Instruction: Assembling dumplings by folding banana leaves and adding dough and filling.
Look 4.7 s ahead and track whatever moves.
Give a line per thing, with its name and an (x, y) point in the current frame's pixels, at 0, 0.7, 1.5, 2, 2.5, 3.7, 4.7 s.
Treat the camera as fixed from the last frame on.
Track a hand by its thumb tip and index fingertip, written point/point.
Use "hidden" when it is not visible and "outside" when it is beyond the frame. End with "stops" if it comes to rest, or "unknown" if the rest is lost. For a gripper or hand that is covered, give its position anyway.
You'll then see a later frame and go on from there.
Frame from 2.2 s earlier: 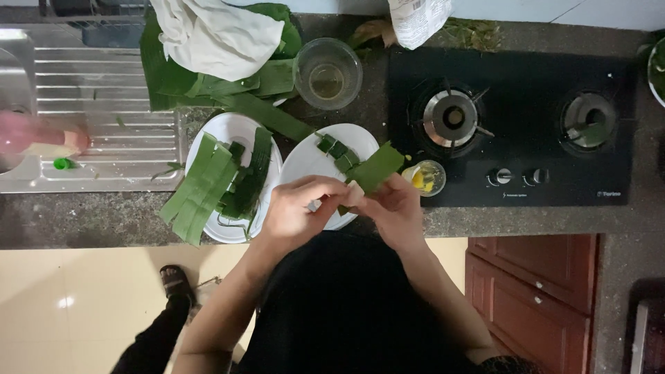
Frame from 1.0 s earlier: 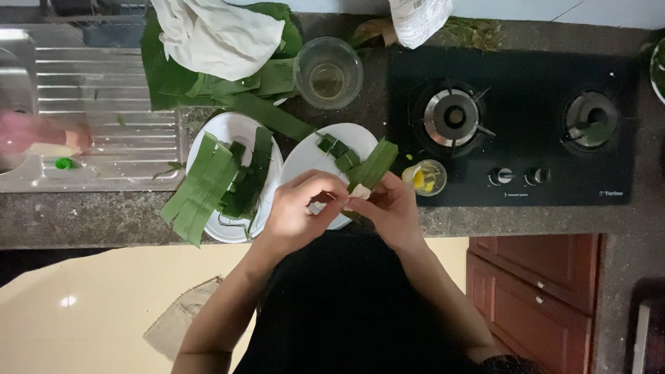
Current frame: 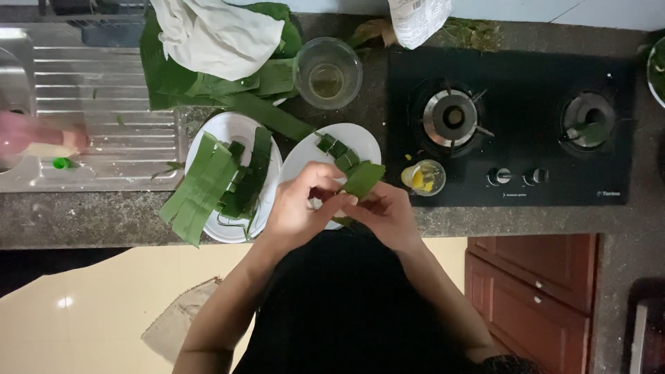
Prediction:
green banana leaf strip: (362, 182) (364, 184) (364, 176) (367, 176) (360, 174) (361, 179) (346, 180)
left hand: (348, 193)/(339, 174) (348, 194)/(338, 182) (351, 196)/(351, 194) (346, 192)/(360, 188) (342, 196)/(344, 190) (345, 196)/(339, 189) (341, 188)/(332, 199)
right hand: (343, 203)/(342, 189) (352, 193)/(350, 196) (353, 195)/(350, 197) (357, 189)/(352, 194) (369, 185)/(361, 208) (342, 199)/(349, 219) (336, 192)/(348, 226)

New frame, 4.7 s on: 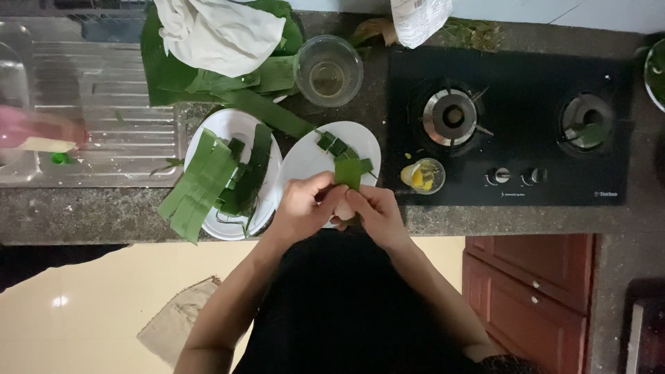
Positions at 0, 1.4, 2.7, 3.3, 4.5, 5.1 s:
green banana leaf strip: (347, 177) (344, 146) (465, 140) (491, 161) (517, 185) (483, 171)
white dough piece: (344, 208) (340, 172) (446, 161) (466, 170) (492, 190) (460, 176)
left hand: (342, 185)/(333, 196) (331, 167)/(338, 171) (347, 157)/(355, 161) (345, 157)/(350, 160) (419, 171)/(416, 157) (423, 170)/(420, 165)
right hand: (337, 188)/(349, 222) (330, 185)/(333, 185) (440, 174)/(445, 154) (450, 179)/(464, 155) (476, 195)/(492, 173) (447, 180)/(459, 162)

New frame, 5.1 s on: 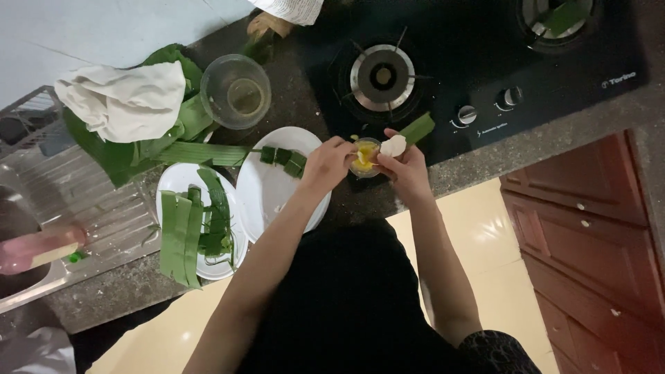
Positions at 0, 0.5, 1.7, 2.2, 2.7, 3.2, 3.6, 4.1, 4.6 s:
green banana leaf strip: (415, 131) (421, 137) (419, 139) (420, 139) (419, 140) (419, 140) (421, 142) (395, 149) (390, 147)
white dough piece: (393, 146) (397, 145) (396, 148) (397, 148) (396, 148) (396, 150) (396, 156) (365, 169) (360, 168)
small white plastic spoon: (355, 154) (358, 158) (347, 157) (348, 158) (345, 159) (342, 157) (341, 155) (339, 188) (337, 185)
left hand: (357, 153)/(355, 147) (354, 150)/(353, 156) (328, 148)/(334, 146) (335, 150)/(340, 148) (327, 150)/(332, 149) (317, 146)/(322, 147) (293, 146)/(304, 146) (305, 202)/(321, 204) (301, 208)/(325, 204)
right hand: (379, 157)/(388, 130) (381, 150)/(388, 132) (382, 153)/(389, 135) (382, 155)/(389, 136) (382, 155)/(387, 138) (382, 156)/(388, 138) (378, 168)/(384, 141) (344, 189)/(353, 144) (337, 186)/(345, 156)

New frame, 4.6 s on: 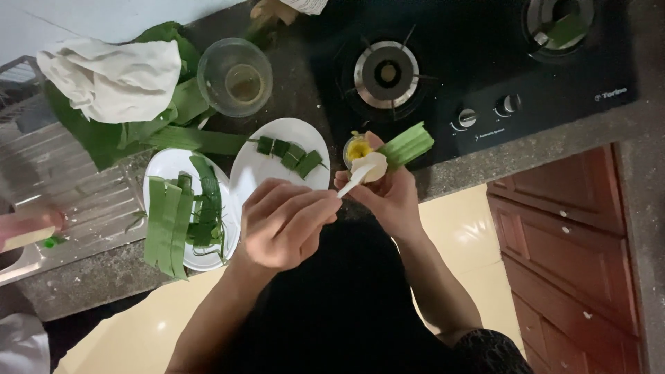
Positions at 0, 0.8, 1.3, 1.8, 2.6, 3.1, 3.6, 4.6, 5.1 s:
green banana leaf strip: (402, 149) (387, 146) (390, 149) (389, 151) (391, 156) (388, 149) (386, 146) (404, 150) (438, 161)
white dough piece: (370, 167) (358, 167) (361, 171) (362, 175) (362, 176) (360, 172) (359, 171) (375, 173) (405, 180)
small white plastic spoon: (351, 184) (348, 187) (346, 188) (349, 192) (354, 192) (350, 185) (349, 181) (325, 171) (346, 161)
left hand: (318, 207)/(343, 204) (328, 205)/(342, 203) (327, 209)/(341, 206) (335, 213)/(346, 209) (339, 210)/(351, 203) (334, 203)/(347, 196) (335, 199)/(345, 194) (296, 192)/(305, 190) (336, 163)/(336, 160)
right hand: (346, 185)/(355, 154) (340, 190)/(355, 145) (343, 195)/(357, 152) (344, 200)/(354, 164) (341, 198)/(350, 169) (344, 196)/(354, 164) (343, 195)/(351, 164) (356, 193)/(366, 154) (388, 200)/(407, 147)

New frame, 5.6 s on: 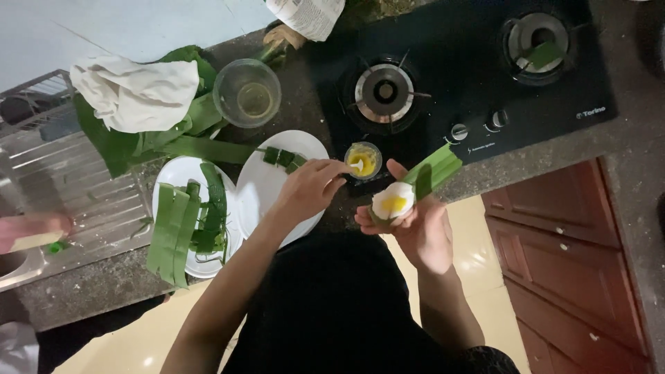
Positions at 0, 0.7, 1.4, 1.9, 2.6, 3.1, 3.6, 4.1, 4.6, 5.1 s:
green banana leaf strip: (426, 175) (342, 189) (322, 187) (307, 200) (298, 188) (291, 187) (292, 200) (290, 208) (288, 206) (291, 200)
white dough piece: (393, 202) (315, 221) (297, 212) (302, 216) (300, 207) (286, 214) (282, 210) hidden hidden hidden
small white plastic spoon: (355, 165) hidden hidden hidden (327, 162) stops
left hand: (346, 178)/(349, 169) (325, 192)/(334, 153) (311, 181)/(322, 146) (288, 179)/(302, 186) (268, 171)/(282, 170) (280, 195)/(280, 180) (271, 191)/(284, 193) (274, 224)/(280, 203) (279, 225)/(280, 203) (277, 194)/(288, 199)
right hand: (450, 201)/(391, 163) (330, 205)/(301, 207) (309, 182)/(283, 189) (324, 170)/(284, 194) (329, 177)/(291, 191) (311, 178)/(277, 186) (321, 170)/(292, 174) (310, 179)/(297, 168) stops

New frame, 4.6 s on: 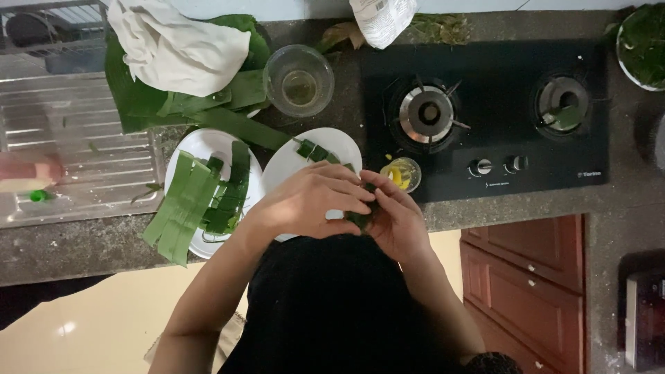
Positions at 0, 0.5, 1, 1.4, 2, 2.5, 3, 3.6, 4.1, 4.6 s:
green banana leaf strip: (362, 213) (363, 207) (357, 195) (359, 189) (362, 200) (361, 203) (356, 207) (354, 197) (355, 200) (357, 205)
left hand: (363, 233)/(368, 212) (356, 200)/(370, 208) (361, 199)/(366, 189) (362, 195)/(367, 171) (362, 187)/(373, 181) (359, 192)/(372, 187) (354, 198)/(362, 199) (355, 204)/(364, 187) (359, 211)/(364, 190) (359, 213)/(362, 201)
right hand: (381, 194)/(365, 174) (379, 191)/(364, 172) (374, 204)/(360, 183) (357, 202)/(361, 196) (357, 202)/(361, 199) (358, 205)/(364, 199) (356, 206)/(363, 197) (356, 207)/(363, 196) (357, 211)/(366, 200) (354, 213)/(362, 197)

